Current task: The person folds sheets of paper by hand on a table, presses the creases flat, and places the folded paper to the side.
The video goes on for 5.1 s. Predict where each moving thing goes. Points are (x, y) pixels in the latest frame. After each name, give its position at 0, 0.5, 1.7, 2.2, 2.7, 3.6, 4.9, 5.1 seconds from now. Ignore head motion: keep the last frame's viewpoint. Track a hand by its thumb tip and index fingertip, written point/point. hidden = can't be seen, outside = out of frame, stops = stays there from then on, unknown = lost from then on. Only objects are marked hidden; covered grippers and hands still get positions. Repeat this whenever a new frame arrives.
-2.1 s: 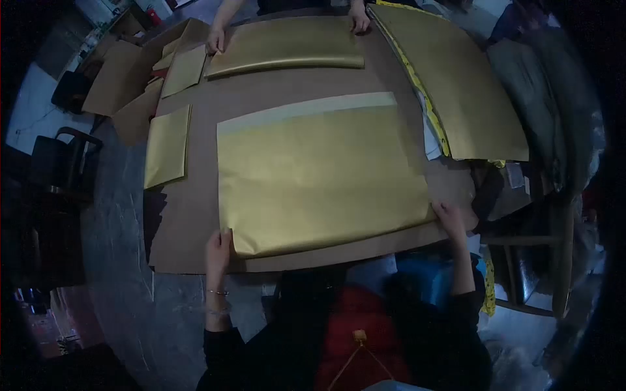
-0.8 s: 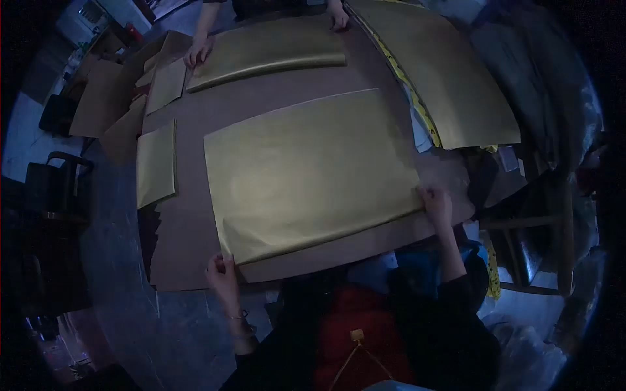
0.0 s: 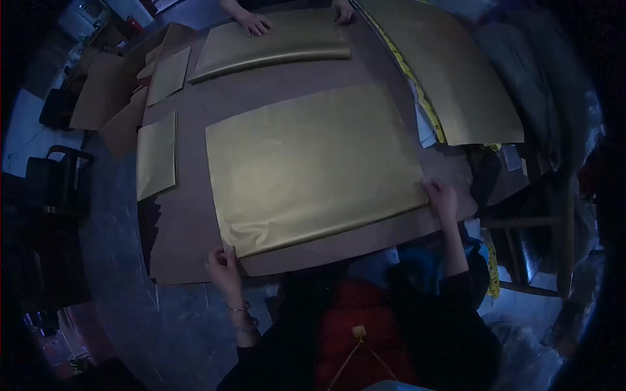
left hand: (231, 249)/(222, 251) (232, 248)/(224, 251) (233, 248)/(225, 250) (232, 248)/(223, 250) (232, 248)/(223, 250) (233, 247)/(219, 240) (274, 237)/(247, 219) (273, 240)/(255, 213)

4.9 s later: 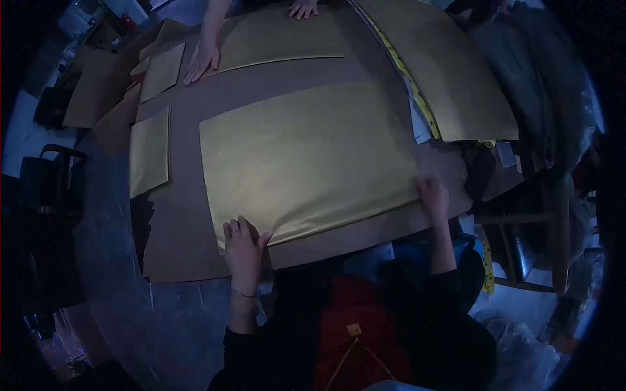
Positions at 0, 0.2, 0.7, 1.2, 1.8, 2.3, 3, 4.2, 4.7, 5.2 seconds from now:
gold paper sheet: (308, 160) (307, 159) (307, 159) (312, 162) (320, 161) (314, 160) (298, 170) (298, 167) (311, 162) (311, 162)
left hand: (268, 234)/(240, 215) (268, 236)/(249, 210) (274, 238)/(247, 212) (268, 237)/(248, 211) (277, 239)/(249, 210) (278, 240)/(246, 213) (233, 244)/(212, 233) (251, 263)/(216, 253) (316, 257)/(302, 231) (319, 259)/(312, 231)
right hand: (419, 180)/(425, 184) (420, 180)/(424, 184) (420, 179)/(425, 181) (273, 232)/(269, 206) (349, 195)/(353, 169) (424, 170)/(427, 154) (419, 169)/(417, 151) (418, 170)/(414, 154) (420, 171)/(420, 153) (431, 187)/(433, 182)

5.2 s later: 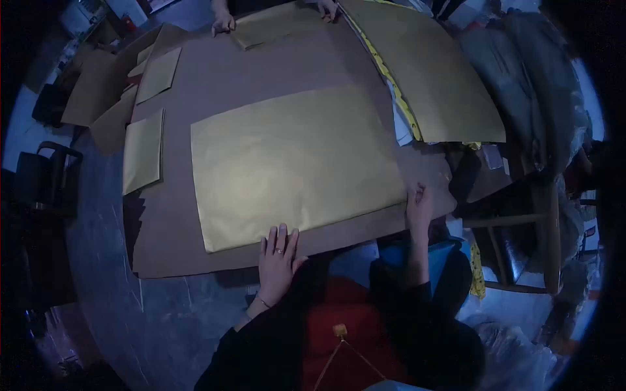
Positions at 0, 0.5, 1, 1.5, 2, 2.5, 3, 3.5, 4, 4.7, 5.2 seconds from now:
gold paper sheet: (295, 163) (293, 163) (268, 168) (237, 179) stops
left hand: (302, 258)/(295, 230) (322, 254)/(306, 227) (325, 254)/(309, 226) (314, 250)/(310, 231) (313, 251)/(307, 234) (315, 251)/(308, 231) (315, 251)/(307, 230) (312, 265)/(311, 246) (218, 252)/(212, 244) stops
right hand: (414, 188)/(416, 184) (416, 185)/(407, 182) (327, 169)/(331, 166) (225, 242)/(211, 227) (219, 242)/(201, 229) (221, 243)/(203, 230) (221, 243)/(203, 231) (219, 254)/(204, 233) (219, 245)/(204, 230) (251, 222)/(241, 203) (265, 204)/(264, 180)

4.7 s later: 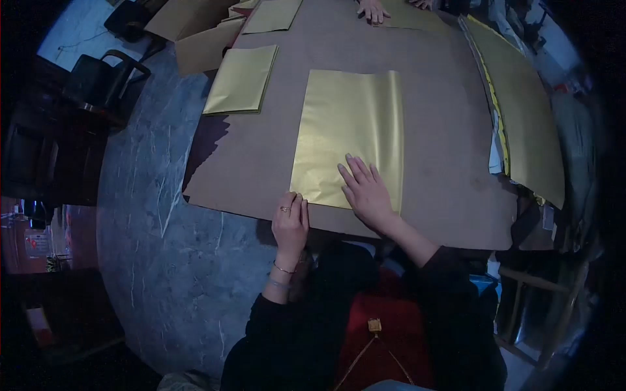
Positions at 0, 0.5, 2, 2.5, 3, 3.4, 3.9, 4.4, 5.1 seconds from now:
gold paper sheet: (350, 138) (351, 138) (354, 137) (353, 140) (355, 140) (356, 142) (363, 144) stops
left hand: (304, 202)/(300, 197) (304, 202)/(300, 197) (303, 206)/(299, 197) (306, 205)/(301, 196) (305, 205)/(301, 196) (305, 205)/(301, 195) (326, 209)/(320, 195) (396, 228)/(395, 209) (372, 249)/(377, 217)
right hand: (346, 188)/(343, 166) (367, 176)/(374, 153) (395, 97)/(400, 83) (393, 103)/(399, 88) (395, 150)/(403, 130) (394, 167)/(403, 146) (395, 176)/(407, 154) (397, 175)/(407, 154) unknown

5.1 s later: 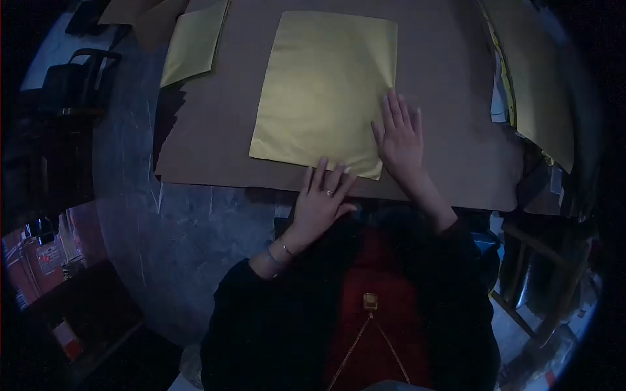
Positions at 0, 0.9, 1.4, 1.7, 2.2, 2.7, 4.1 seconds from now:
left hand: (353, 210)/(354, 174) (286, 170)/(271, 156) (352, 166)/(312, 133) (364, 171)/(310, 131) (364, 174)/(307, 132) (366, 173)/(309, 132) (303, 158)/(260, 145)

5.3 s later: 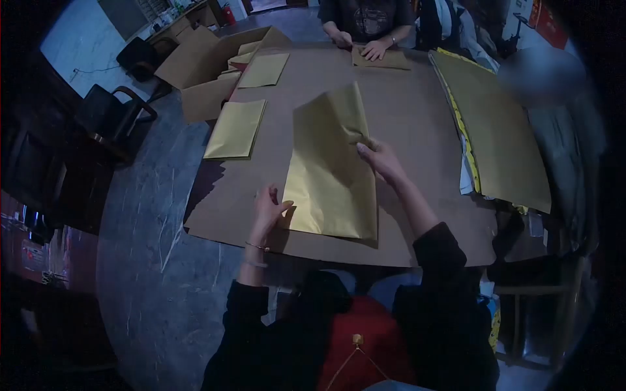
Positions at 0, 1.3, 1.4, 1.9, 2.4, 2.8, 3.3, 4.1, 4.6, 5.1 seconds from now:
gold paper sheet: (333, 166) (360, 238) (370, 212) (363, 211) stops
left hand: (292, 203)/(276, 189) (323, 251)/(330, 240) (324, 242)/(323, 238) (321, 236)/(314, 245) (322, 235)/(314, 242) (322, 235)/(314, 242) (334, 238)/(342, 225) (371, 225)/(370, 209) (375, 231)/(371, 206) (379, 233)/(374, 205)
right hand: (359, 144)/(356, 146) (410, 249)/(409, 245) (408, 236)/(410, 240) (413, 224)/(420, 213) (411, 219)/(412, 214) (411, 220)/(412, 217) (410, 219)/(410, 209) (408, 220)/(409, 208) (409, 219)/(411, 211) (394, 205)/(400, 191)

